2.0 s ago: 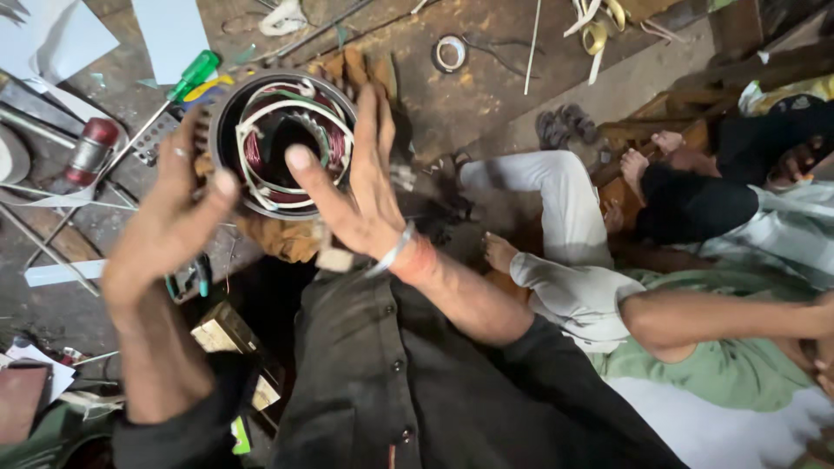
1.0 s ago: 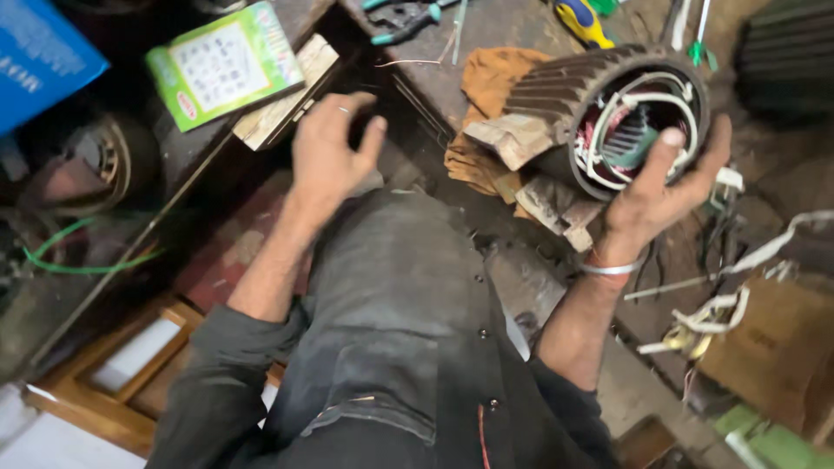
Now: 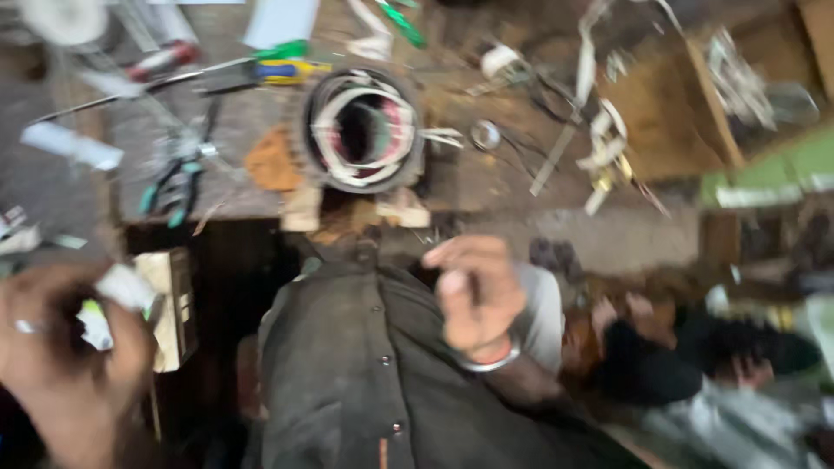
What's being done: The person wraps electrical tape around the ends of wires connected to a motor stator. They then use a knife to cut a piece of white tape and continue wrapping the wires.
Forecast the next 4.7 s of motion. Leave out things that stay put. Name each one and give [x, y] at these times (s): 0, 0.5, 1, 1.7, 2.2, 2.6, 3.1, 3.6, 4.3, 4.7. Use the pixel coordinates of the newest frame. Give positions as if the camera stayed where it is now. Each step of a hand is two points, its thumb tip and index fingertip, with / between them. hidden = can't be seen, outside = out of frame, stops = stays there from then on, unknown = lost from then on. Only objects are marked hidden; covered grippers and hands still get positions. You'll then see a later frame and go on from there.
roll of white cloth tape: [63, 16] [63, 16] [63, 16] [63, 16] [63, 16] [63, 16] hidden hidden hidden [345, 291]
short scrap of white tape: [126, 287] [429, 327] [524, 315] [410, 262] [370, 315] [345, 323] [61, 20] hidden hidden hidden
left hand: [125, 299]/[115, 281] [436, 315]/[447, 289] [419, 273]/[423, 250] [390, 268]/[404, 254] [341, 299]/[358, 292] [319, 321]/[324, 311] [163, 64]/[169, 51] unknown
right hand: [451, 270]/[451, 258] [443, 305]/[421, 280] [569, 312]/[512, 297] [416, 279]/[455, 255] [372, 339]/[386, 323] [347, 340]/[362, 333] [377, 343]/[385, 327] [529, 178]/[534, 175] [470, 178]/[486, 166] [370, 275]/[379, 263]

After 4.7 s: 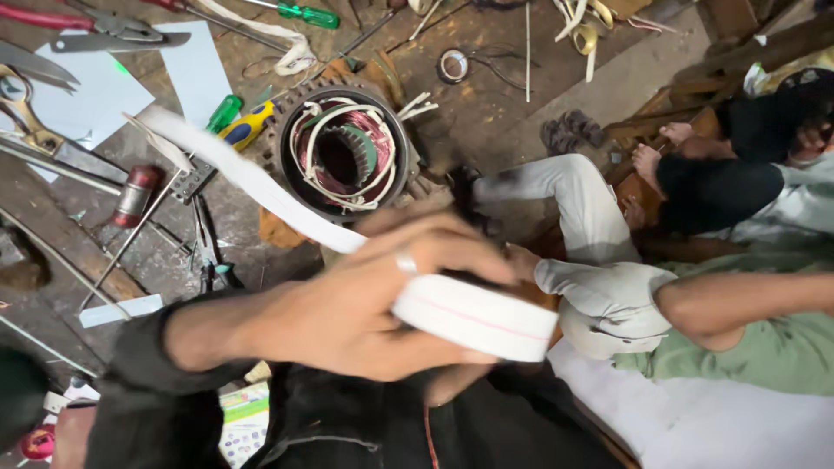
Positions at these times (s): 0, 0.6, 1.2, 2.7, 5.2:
roll of white cloth tape: [476, 317] [138, 217] [234, 238] [251, 249] [440, 238]
left hand: [480, 361]/[512, 268] [214, 298]/[168, 214] [268, 306]/[242, 231] [331, 265]/[316, 202] [443, 256]/[421, 222]
right hand: [443, 263]/[442, 248] [690, 306]/[684, 303] [515, 191]/[527, 167] [476, 251]/[499, 224] [626, 88]/[606, 101]

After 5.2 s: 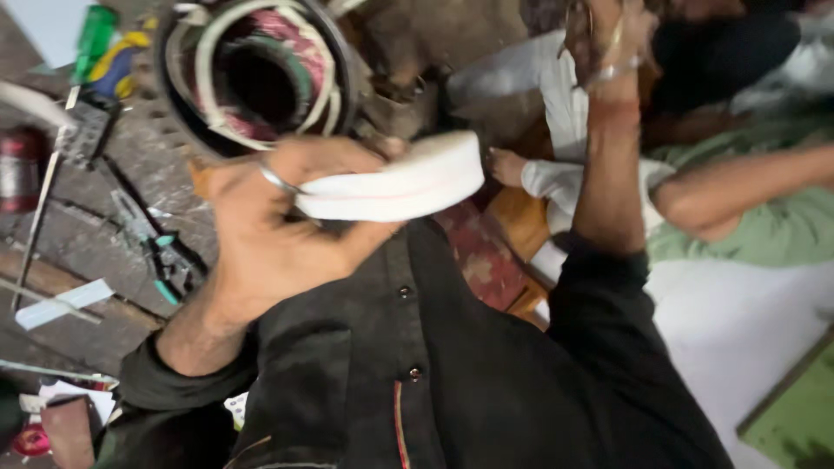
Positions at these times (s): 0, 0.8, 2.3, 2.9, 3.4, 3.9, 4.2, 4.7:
roll of white cloth tape: [397, 179] [520, 109] [501, 155] [456, 144] [190, 41] outside outside outside
large brass-handled scissors: [612, 39] [516, 308] [487, 241] [590, 187] outside outside stops
long strip of white tape: hidden hidden hidden [389, 177] [168, 265] [176, 153] [174, 158] hidden
left hand: [402, 205]/[366, 167] [470, 144]/[479, 99] [454, 195]/[458, 156] [435, 199]/[404, 159] outside outside outside [345, 205]/[360, 211]
right hand: outside [509, 326]/[498, 352] [503, 290]/[466, 290] [578, 257]/[534, 253] outside outside outside [491, 191]/[489, 186]

